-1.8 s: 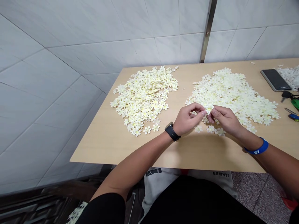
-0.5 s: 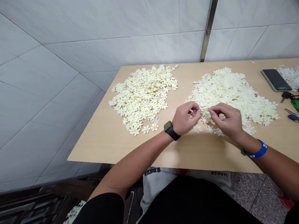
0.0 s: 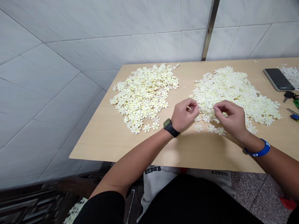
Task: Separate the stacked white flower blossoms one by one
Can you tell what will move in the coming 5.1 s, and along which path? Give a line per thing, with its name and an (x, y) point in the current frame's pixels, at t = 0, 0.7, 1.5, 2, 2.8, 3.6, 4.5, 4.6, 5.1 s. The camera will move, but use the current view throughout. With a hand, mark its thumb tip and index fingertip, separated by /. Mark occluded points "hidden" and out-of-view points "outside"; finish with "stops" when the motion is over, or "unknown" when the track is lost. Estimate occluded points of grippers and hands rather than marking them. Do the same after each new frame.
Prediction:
stack of white flower blossoms: (197, 109) (198, 107) (207, 112) (199, 109) (206, 111) stops
left hand: (197, 107)/(196, 109) (199, 107)/(198, 109) (206, 112)/(204, 114) (200, 108)/(198, 111) (206, 111)/(204, 114) stops
right hand: (215, 109)/(214, 112) (215, 108)/(212, 109) (207, 112)/(208, 114) (214, 108)/(213, 114) (207, 113)/(207, 114) (209, 112)/(208, 114) (206, 114)/(206, 114) (207, 113)/(207, 114) (210, 111)/(206, 116)

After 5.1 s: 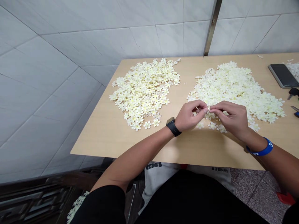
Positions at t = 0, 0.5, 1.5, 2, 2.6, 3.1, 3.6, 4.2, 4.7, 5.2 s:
stack of white flower blossoms: (208, 108) (209, 109) (209, 110) (207, 110) (202, 105) (205, 110) (207, 110) (205, 108) stops
left hand: (210, 110)/(207, 112) (211, 110)/(207, 113) (210, 111)/(207, 114) (208, 111)/(204, 111) (203, 108)/(203, 103) (206, 109)/(204, 110) (209, 110)/(204, 112) (208, 109)/(203, 111) stops
right hand: (212, 108)/(208, 113) (213, 109)/(209, 113) (213, 110)/(210, 115) (212, 110)/(210, 114) (210, 108)/(211, 108) (205, 113)/(207, 111) (210, 109)/(208, 110) stops

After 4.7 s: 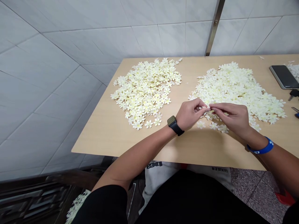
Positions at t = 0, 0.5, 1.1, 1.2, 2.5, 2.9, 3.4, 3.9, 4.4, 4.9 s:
stack of white flower blossoms: (207, 108) (207, 107) (208, 111) (208, 110) (197, 108) (199, 106) (207, 107) (204, 106) stops
left hand: (210, 109)/(204, 110) (211, 108)/(204, 110) (213, 112)/(207, 111) (212, 112)/(211, 110) (208, 109)/(206, 111) (202, 104)/(207, 105) (209, 108)/(207, 109) (206, 106)/(205, 107) stops
right hand: (214, 109)/(208, 108) (214, 109)/(209, 109) (210, 111)/(211, 114) (211, 110)/(212, 113) (210, 108)/(213, 112) (219, 103)/(216, 103) (212, 109)/(209, 109) (212, 109)/(205, 106) stops

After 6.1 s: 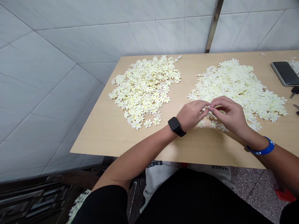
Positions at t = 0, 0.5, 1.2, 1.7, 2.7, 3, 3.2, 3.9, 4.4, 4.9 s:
single white flower blossom: hidden (212, 107) (224, 94) hidden hidden hidden hidden hidden hidden hidden
left hand: (209, 109)/(209, 107) (209, 109)/(209, 109) (206, 105)/(205, 108) (211, 108)/(208, 107) (212, 111)/(210, 107) (207, 106)/(207, 105) (205, 106)/(206, 105) (210, 107)/(205, 107) (210, 111)/(206, 112) (208, 111)/(207, 112)
right hand: (211, 109)/(211, 111) (215, 106)/(216, 108) (222, 99)/(224, 92) (213, 107)/(209, 110) (213, 110)/(212, 113) (219, 106)/(218, 109) (219, 105)/(220, 107) (216, 106)/(212, 109) (208, 111)/(209, 114) (210, 110)/(208, 115)

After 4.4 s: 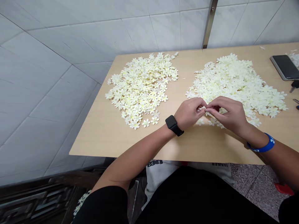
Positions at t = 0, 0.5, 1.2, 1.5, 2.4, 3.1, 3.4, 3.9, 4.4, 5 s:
stack of white flower blossoms: (203, 108) (204, 108) (206, 106) (205, 103) (200, 101) (197, 100) (201, 103) stops
left hand: (208, 108)/(204, 110) (207, 109)/(205, 110) (212, 107)/(208, 107) (212, 103)/(207, 104) (208, 102)/(201, 103) (206, 100)/(200, 103) (211, 103)/(203, 106) (211, 106)/(203, 106) (210, 104)/(202, 105) (208, 104)/(203, 105)
right hand: (206, 108)/(207, 112) (208, 107)/(206, 112) (212, 106)/(213, 108) (213, 106)/(213, 108) (212, 103)/(209, 105) (223, 96)/(223, 101) (216, 100)/(211, 102) (212, 104)/(204, 106) stops

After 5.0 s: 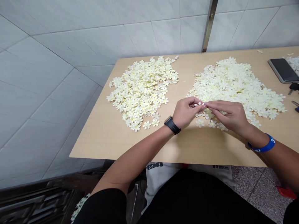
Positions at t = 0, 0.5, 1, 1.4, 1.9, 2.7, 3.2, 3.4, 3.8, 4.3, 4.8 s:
stack of white flower blossoms: (202, 104) (201, 103) (204, 108) (204, 110) (203, 105) (203, 106) (201, 107) (201, 108) (203, 109) (205, 108) (199, 103)
right hand: (212, 109)/(203, 107) (212, 109)/(202, 107) (209, 109)/(206, 112) (210, 110)/(209, 113) (217, 105)/(217, 107) (212, 108)/(203, 106) (212, 110)/(202, 109) (211, 109)/(203, 110) (206, 109)/(207, 112) (213, 108)/(212, 111) (224, 99)/(224, 102)

